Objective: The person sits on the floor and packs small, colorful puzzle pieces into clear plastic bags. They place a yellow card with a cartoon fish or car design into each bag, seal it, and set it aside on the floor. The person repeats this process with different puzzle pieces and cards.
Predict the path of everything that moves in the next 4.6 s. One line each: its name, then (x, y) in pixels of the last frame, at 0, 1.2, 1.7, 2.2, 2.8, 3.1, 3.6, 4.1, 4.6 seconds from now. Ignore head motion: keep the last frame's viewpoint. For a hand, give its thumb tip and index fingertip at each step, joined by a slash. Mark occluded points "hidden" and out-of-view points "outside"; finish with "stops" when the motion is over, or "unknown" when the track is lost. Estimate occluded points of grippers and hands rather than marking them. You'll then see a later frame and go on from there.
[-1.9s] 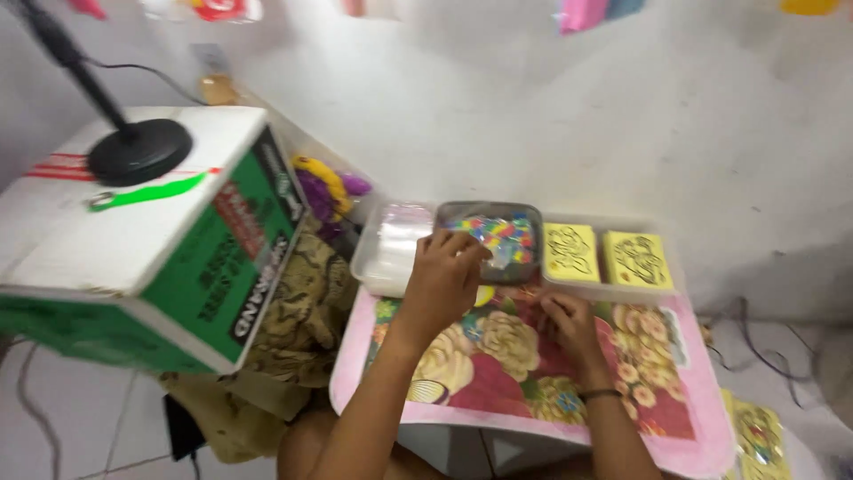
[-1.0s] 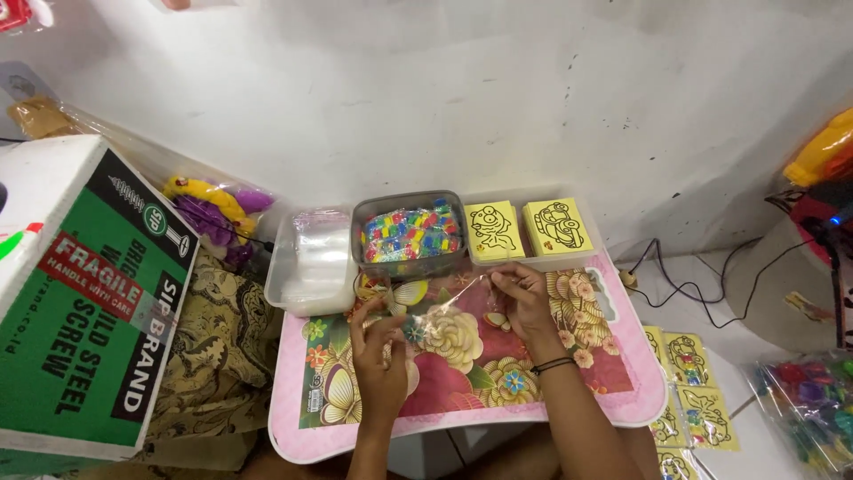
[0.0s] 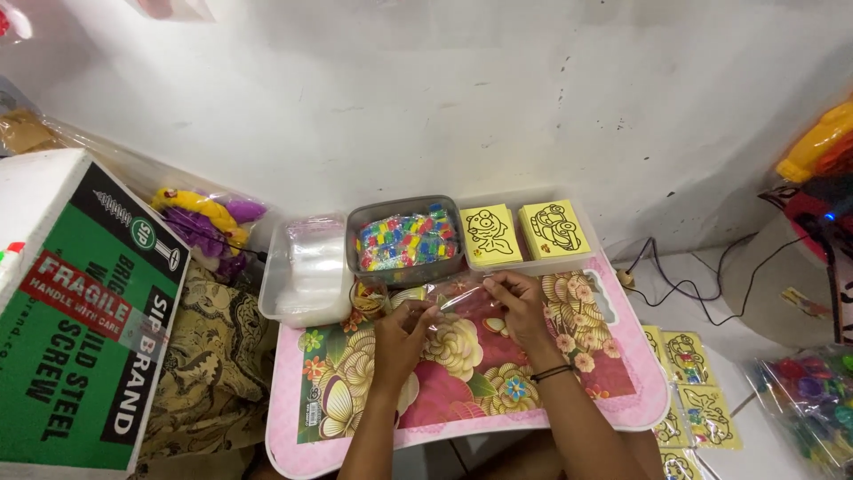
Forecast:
left hand: (437, 311)/(439, 309) (417, 307)/(430, 336) (408, 302)/(435, 344) (428, 308)/(428, 333) (442, 316)/(435, 333) (438, 314)/(436, 332) (431, 308)/(430, 334) (431, 309)/(433, 325) (429, 309)/(431, 325)
right hand: (487, 279)/(485, 286) (487, 285)/(470, 281) (501, 279)/(481, 275) (495, 282)/(476, 286) (504, 275)/(483, 277) (526, 272)/(502, 271) (526, 241)/(526, 243) (503, 246)/(526, 237) (505, 244)/(525, 259)

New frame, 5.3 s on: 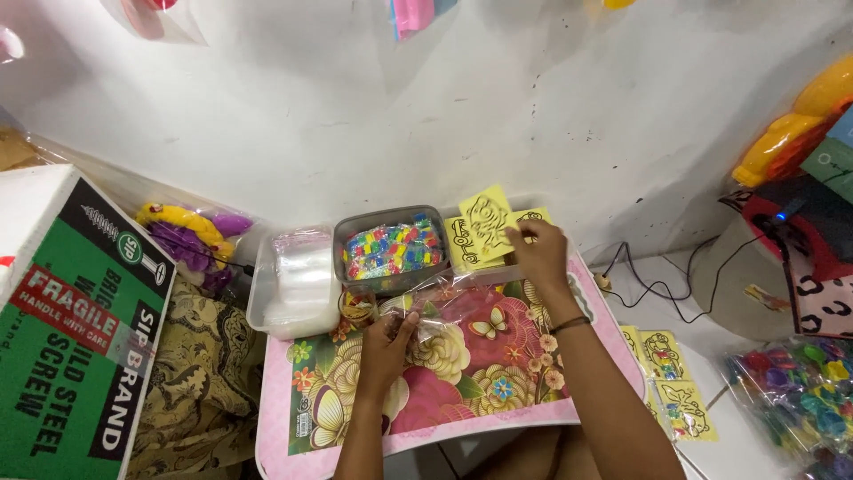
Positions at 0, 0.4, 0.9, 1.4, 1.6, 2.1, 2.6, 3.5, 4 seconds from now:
clear plastic bag: (440, 304) (441, 306) (435, 308) (433, 308) (434, 308) (433, 308) (438, 316) (453, 317) (447, 316)
yellow fish card: (489, 221) (522, 263) (501, 292) (499, 297) (498, 298) (491, 296) (484, 309) (456, 316) (446, 314)
left hand: (420, 315)/(417, 341) (419, 316)/(417, 342) (419, 320)/(419, 346) (416, 321)/(420, 332) (414, 322)/(418, 328) (423, 329)/(420, 325) (429, 336)/(428, 331) (428, 333)/(431, 335) (422, 330)/(425, 333)
right hand: (505, 231)/(510, 233) (543, 250)/(544, 246) (526, 275)/(523, 270) (526, 281)/(520, 275) (524, 281)/(518, 278) (512, 275)/(511, 270) (488, 292)/(499, 271) (486, 296)/(486, 296) (483, 300)/(484, 292)

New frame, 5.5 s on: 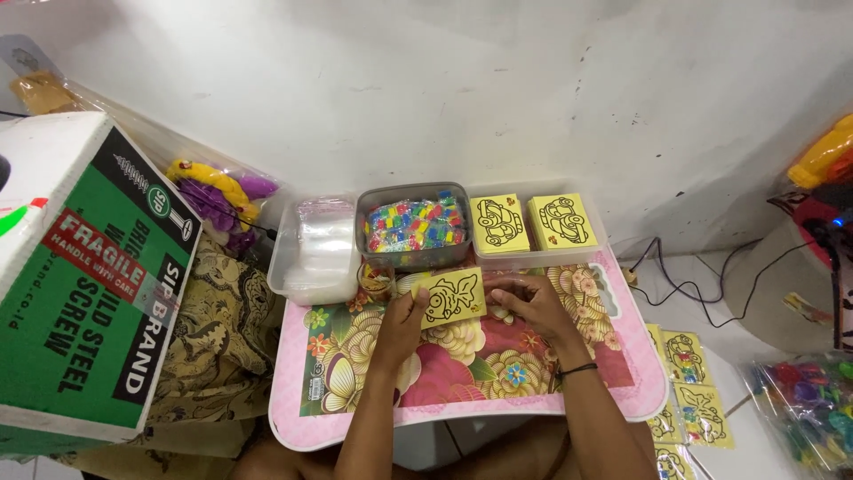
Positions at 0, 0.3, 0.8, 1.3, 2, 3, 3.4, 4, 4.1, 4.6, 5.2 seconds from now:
clear plastic bag: (471, 295) (471, 296) (472, 297) (471, 294) (473, 297) (473, 295) (473, 292) (473, 288) (471, 288) (467, 288) (456, 284)
left hand: (422, 285)/(426, 323) (420, 288)/(425, 322) (423, 289)/(436, 312) (418, 286)/(432, 313) (414, 293)/(434, 306) (435, 295)/(432, 320) (435, 290)/(433, 320) (430, 290)/(432, 317) stops
right hand: (493, 294)/(485, 285) (498, 283)/(488, 270) (499, 289)/(487, 276) (502, 273)/(486, 268) (502, 270)/(486, 272) (509, 274)/(494, 264) (510, 272)/(498, 263) (530, 258)/(526, 276) (544, 254)/(537, 272) (459, 214)/(458, 209) (397, 237)/(404, 235)

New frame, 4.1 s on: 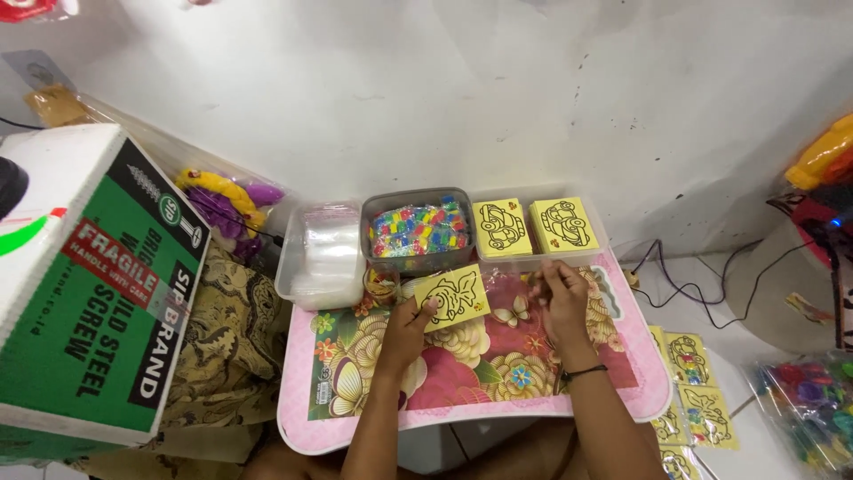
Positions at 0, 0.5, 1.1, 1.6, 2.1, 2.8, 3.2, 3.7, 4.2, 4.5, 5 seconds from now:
clear plastic bag: (475, 293) (471, 294) (460, 290) (463, 290) (466, 294) (471, 302) (469, 303) (475, 310) (473, 320) stops
yellow fish card: (452, 297) (453, 297) (448, 293) (446, 293) (445, 299) (450, 307) (448, 309) (455, 313) (450, 322) stops
small packet of colorful pieces: hidden hidden hidden (415, 225) (532, 263) (506, 284) (466, 301) (458, 304) stops
left hand: (436, 293)/(439, 320) (437, 294)/(438, 319) (429, 295)/(435, 316) (431, 292)/(433, 318) (431, 296)/(429, 321) (430, 304)/(441, 316) (427, 308)/(439, 313) (437, 323)/(445, 320) stops
right hand: (547, 259)/(540, 277) (463, 221)/(462, 215) (401, 244)/(408, 242) (424, 233)/(417, 231) (548, 271)/(548, 254) (493, 293)/(497, 268) (479, 307)/(482, 282) (471, 305)/(481, 307) (471, 311)/(472, 306) (471, 316)/(479, 317) (469, 313)/(482, 316)

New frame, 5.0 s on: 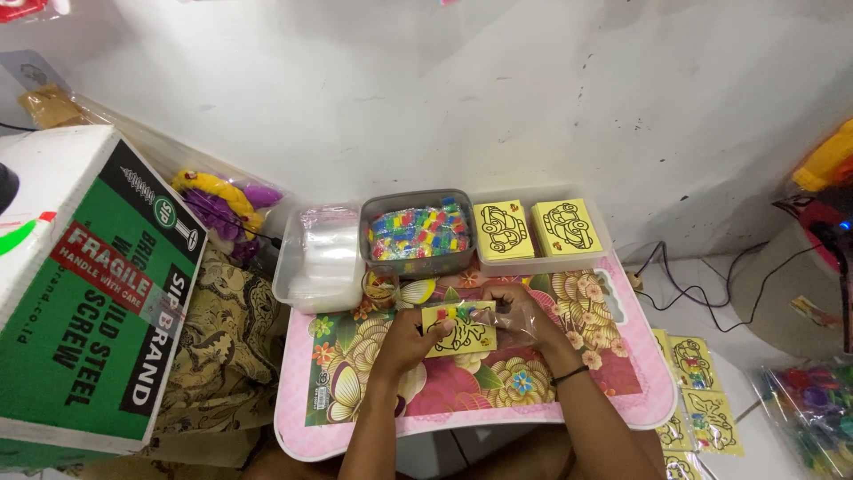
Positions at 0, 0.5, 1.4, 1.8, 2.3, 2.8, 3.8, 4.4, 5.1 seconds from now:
small packet of colorful pieces: (458, 313) (459, 315) (457, 316) (457, 316) (454, 314) (451, 315) (449, 313) (441, 305) (440, 307)
right hand: (473, 316)/(486, 319) (470, 320)/(480, 316) (467, 319)/(476, 320) (467, 318)/(480, 322) (470, 314)/(478, 316) (467, 319)/(469, 317) (469, 320)/(469, 312) (476, 303)/(480, 305) (471, 314)/(486, 314)

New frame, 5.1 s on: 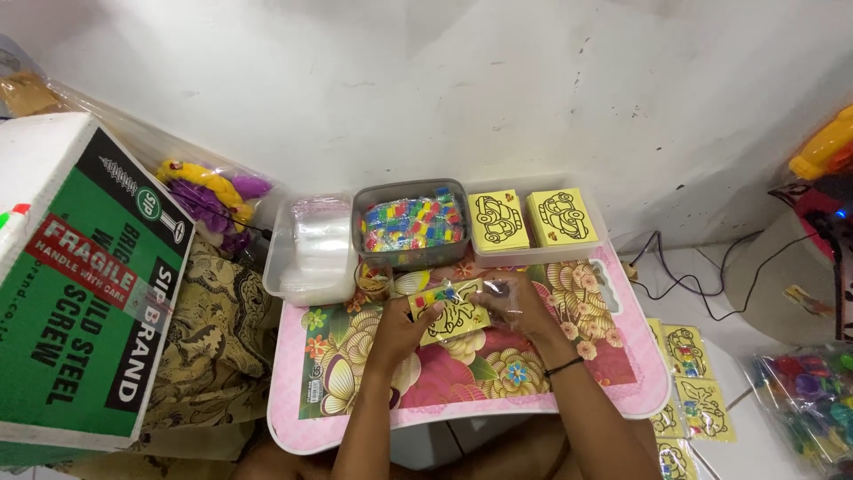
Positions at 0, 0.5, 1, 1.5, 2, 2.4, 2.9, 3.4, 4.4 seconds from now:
clear plastic bag: (468, 307) (468, 308) (469, 305) (468, 296) (469, 295) (470, 296) (466, 299) (461, 295) (444, 308)
left hand: (435, 303)/(440, 317) (440, 305)/(439, 322) (439, 302)/(437, 324) (433, 300)/(437, 317) (432, 299)/(439, 308) (432, 299)/(439, 308) (433, 298)/(436, 316) (435, 294)/(429, 319) (427, 293)/(421, 313)
right hand: (467, 305)/(481, 305) (469, 300)/(481, 301) (487, 269)/(487, 283) (529, 256)/(517, 269) (525, 251)/(513, 268) (558, 248)/(543, 259) (439, 221)/(440, 228) (419, 224)/(439, 240) (401, 291)/(375, 279)

